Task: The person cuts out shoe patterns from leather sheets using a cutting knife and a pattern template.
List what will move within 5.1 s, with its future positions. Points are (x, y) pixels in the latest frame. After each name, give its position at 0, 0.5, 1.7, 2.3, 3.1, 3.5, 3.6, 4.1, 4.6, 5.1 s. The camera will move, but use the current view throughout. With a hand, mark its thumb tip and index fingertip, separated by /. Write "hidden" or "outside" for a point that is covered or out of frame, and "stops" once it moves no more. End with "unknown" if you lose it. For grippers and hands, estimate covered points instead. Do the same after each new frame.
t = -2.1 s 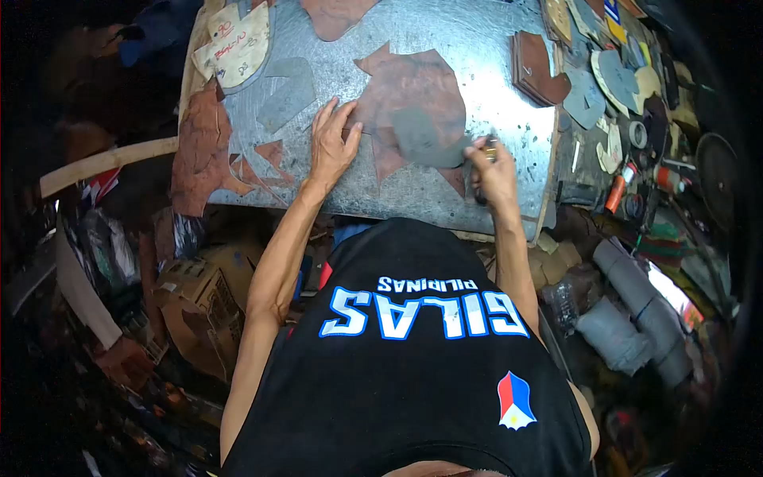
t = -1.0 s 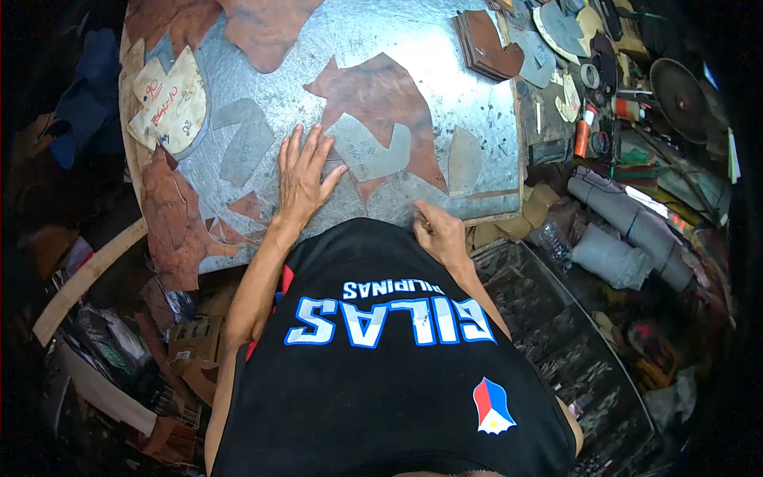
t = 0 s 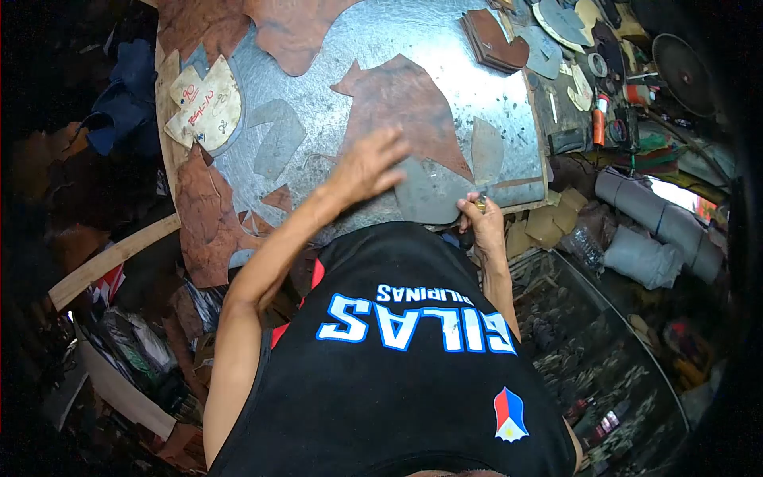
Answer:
gray V-shaped pattern template: (429, 194) (467, 192) (479, 156) stops
cutting knife: (476, 210) (492, 237) (506, 203) (504, 203) (504, 205) (503, 203) (502, 202) (503, 202) (457, 119) (397, 41)
small jagged brown leather sheet: (399, 113) (404, 126) (385, 148) (390, 146) (214, 221) (207, 222) stops
large brown leather sheet: (296, 27) (296, 27) (296, 27) (296, 27) (296, 27) (296, 27) outside (276, 38) (291, 169) (313, 167)
left hand: (401, 175)/(405, 141) (375, 97)/(360, 71) (390, 227)/(393, 230) (360, 176)/(346, 179) (177, 257)/(169, 254) (254, 70)/(254, 67) (272, 32)/(275, 33) (219, 140)/(240, 125) (202, 226)/(184, 206) (296, 268)/(336, 259)
right hand: (461, 201)/(465, 198) (493, 217)/(497, 213) (506, 181)/(510, 170) (502, 179)/(508, 166) (503, 179)/(509, 165) (502, 180)/(505, 168) (502, 180)/(505, 168) (502, 180)/(504, 168) (495, 92)/(495, 84) (383, 45)/(400, 35)

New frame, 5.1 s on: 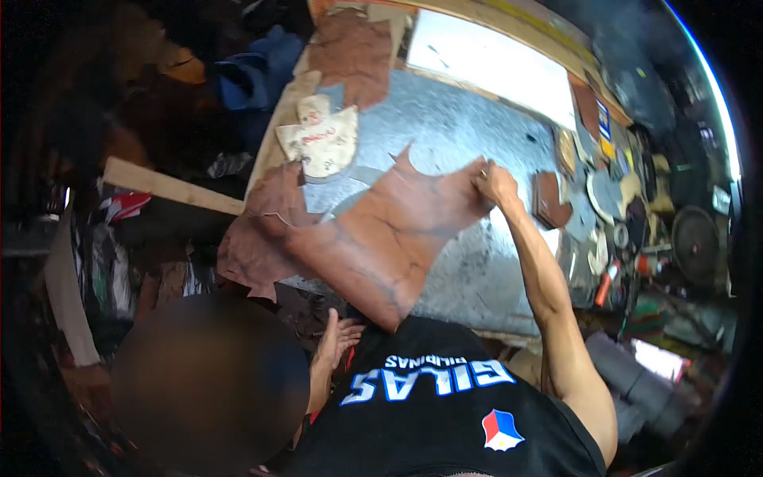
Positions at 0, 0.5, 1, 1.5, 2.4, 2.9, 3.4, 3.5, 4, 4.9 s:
gray V-shaped pattern template: (504, 284) (504, 284) (504, 284) (504, 284) (504, 284) (508, 277) (507, 286) (507, 291) (534, 365) (448, 262)
cutting knife: (484, 174) (527, 193) (548, 286) (469, 318) (464, 314) (485, 316) (505, 318) (508, 318) (524, 387) (484, 273)
large brown leather sheet: (381, 238) (410, 206) (478, 170) (447, 183) (461, 211) (474, 205) stops
left hand: (328, 308)/(358, 319) (339, 290)/(393, 289) (361, 128)/(363, 123) (390, 91)/(391, 84) (410, 223)/(413, 199) (391, 289)/(401, 275) (395, 287)/(399, 273) (424, 283)/(432, 263) (517, 309)/(528, 284) (428, 258)/(429, 229)
right hand: (475, 173)/(488, 170) (512, 187)/(519, 177) (538, 270)/(541, 265) (461, 303)/(465, 299) (464, 293)/(460, 296) (490, 291)/(520, 278) (492, 311)/(513, 298) (498, 316)/(513, 308) (522, 372)/(520, 374) (472, 261)/(474, 253)

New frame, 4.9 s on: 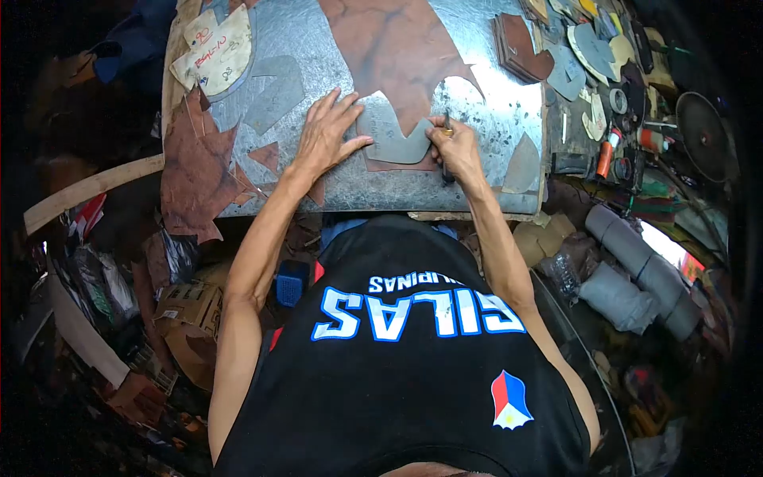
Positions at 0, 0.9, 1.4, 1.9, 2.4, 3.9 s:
cutting knife: (447, 143) (437, 164) (437, 164) (437, 163) (437, 161) (362, 118)
left hand: (368, 138)/(359, 102) (361, 141)/(358, 104) (360, 145)/(358, 103) (360, 142)/(360, 102) (360, 143)/(363, 108) (425, 114)/(414, 109)
right hand: (428, 130)/(430, 120) (429, 160)/(435, 140) (430, 160)/(436, 139) (431, 158)/(436, 138) (431, 158)/(436, 138) (360, 123)/(362, 109)

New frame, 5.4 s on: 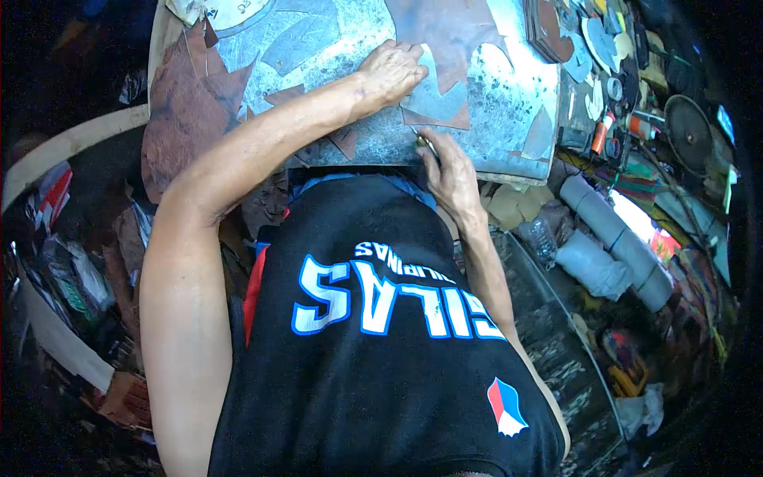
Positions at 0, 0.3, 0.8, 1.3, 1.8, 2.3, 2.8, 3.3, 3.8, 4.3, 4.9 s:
cutting knife: (422, 142) (416, 116) (422, 117) (449, 125) (457, 123) (462, 113) (436, 44) (412, 45) (422, 45) (440, 41) (445, 41)
right hand: (424, 148)/(424, 130) (427, 126)/(420, 113) (438, 126)/(429, 114) (464, 130)/(454, 119) (473, 127)/(461, 117) (482, 109)/(466, 105) (452, 49)/(443, 42) (428, 47)/(417, 39) (437, 46)/(424, 39) (451, 41)/(438, 35) (458, 38)/(445, 32)

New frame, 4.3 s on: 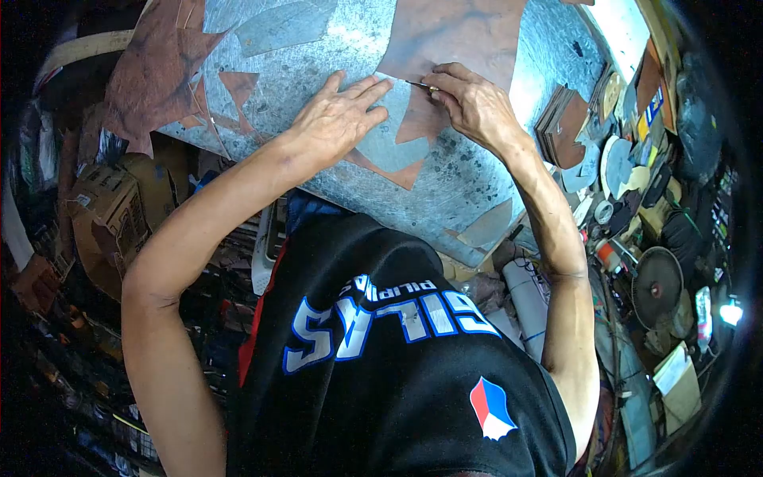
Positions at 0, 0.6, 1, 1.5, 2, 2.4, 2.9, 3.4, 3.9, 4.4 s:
cutting knife: (426, 87) (432, 89) (416, 110) (414, 106) (414, 108) (404, 133) (395, 159) (401, 165) (415, 144) (446, 135)
left hand: (353, 119)/(375, 112) (364, 136)/(377, 113) (370, 146)/(389, 113) stops
right hand: (438, 92)/(429, 79) (448, 93)/(438, 79) (415, 118)/(421, 102) (417, 115)/(420, 99) (417, 120)/(421, 104) (401, 146)/(411, 135) (392, 169)/(402, 158) (406, 175)/(408, 160) (442, 147)/(416, 138) (462, 135)/(449, 124)

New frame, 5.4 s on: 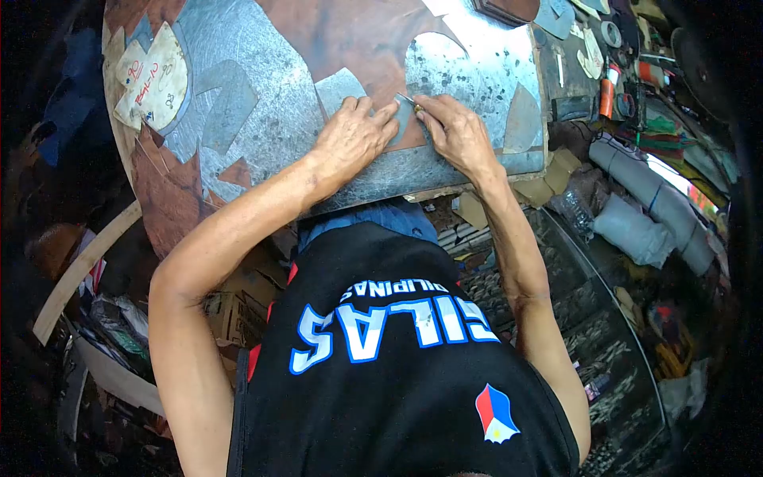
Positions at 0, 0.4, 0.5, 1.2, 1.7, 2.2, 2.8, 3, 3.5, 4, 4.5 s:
gray V-shaped pattern template: (352, 98) (352, 98) (352, 98) (352, 98) (352, 98) (352, 98) (352, 98) (352, 98) (352, 98) (352, 98) (364, 125)
cutting knife: (412, 104) (411, 103) (411, 104) (423, 115) (422, 130) (407, 140) (392, 165) (406, 167) (398, 186) (413, 158) (427, 133)
small brown leather offcut: hidden hidden hidden hidden hidden hidden (413, 141) (413, 141) (383, 177) (304, 221) (304, 221)
right hand: (425, 115)/(419, 100) (425, 112)/(417, 96) (428, 112)/(417, 97) (433, 124)/(428, 111) (427, 135)/(428, 120) (410, 145)/(416, 133) (391, 169)/(402, 160) (403, 169)/(413, 161) (368, 193)/(375, 187) (394, 156)/(402, 151) (403, 131)/(406, 138)

